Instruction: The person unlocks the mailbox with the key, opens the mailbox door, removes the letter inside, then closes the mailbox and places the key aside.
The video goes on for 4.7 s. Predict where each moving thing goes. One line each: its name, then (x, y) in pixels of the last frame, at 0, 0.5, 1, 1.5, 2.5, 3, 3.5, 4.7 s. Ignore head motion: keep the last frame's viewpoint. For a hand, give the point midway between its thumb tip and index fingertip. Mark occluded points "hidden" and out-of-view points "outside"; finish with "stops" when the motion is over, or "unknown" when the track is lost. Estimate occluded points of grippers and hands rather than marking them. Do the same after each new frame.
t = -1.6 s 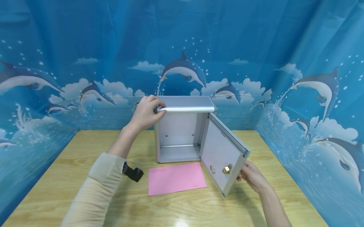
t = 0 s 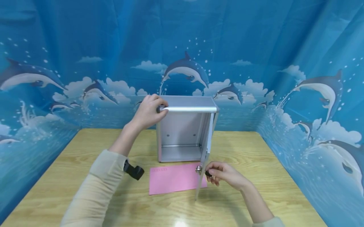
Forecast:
silver mailbox door: (205, 156) (200, 154) (196, 150) (191, 147) (187, 141) (186, 139) stops
small black-headed key: (208, 173) (200, 172) (191, 169) (182, 162) (171, 152) (169, 146) (169, 144) (169, 143)
right hand: (207, 173) (199, 172) (190, 170) (181, 164) (171, 154) (169, 149) stops

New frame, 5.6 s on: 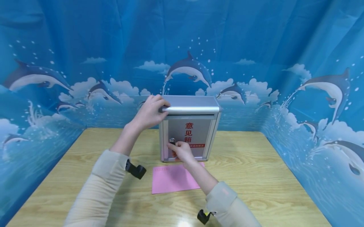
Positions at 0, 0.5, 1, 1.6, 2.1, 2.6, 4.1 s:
small black-headed key: (172, 143) (172, 143) (172, 142) (172, 142) (172, 143) (172, 147) (213, 172)
right hand: (170, 147) (169, 147) (170, 145) (170, 146) (170, 146) (170, 146) (212, 172)

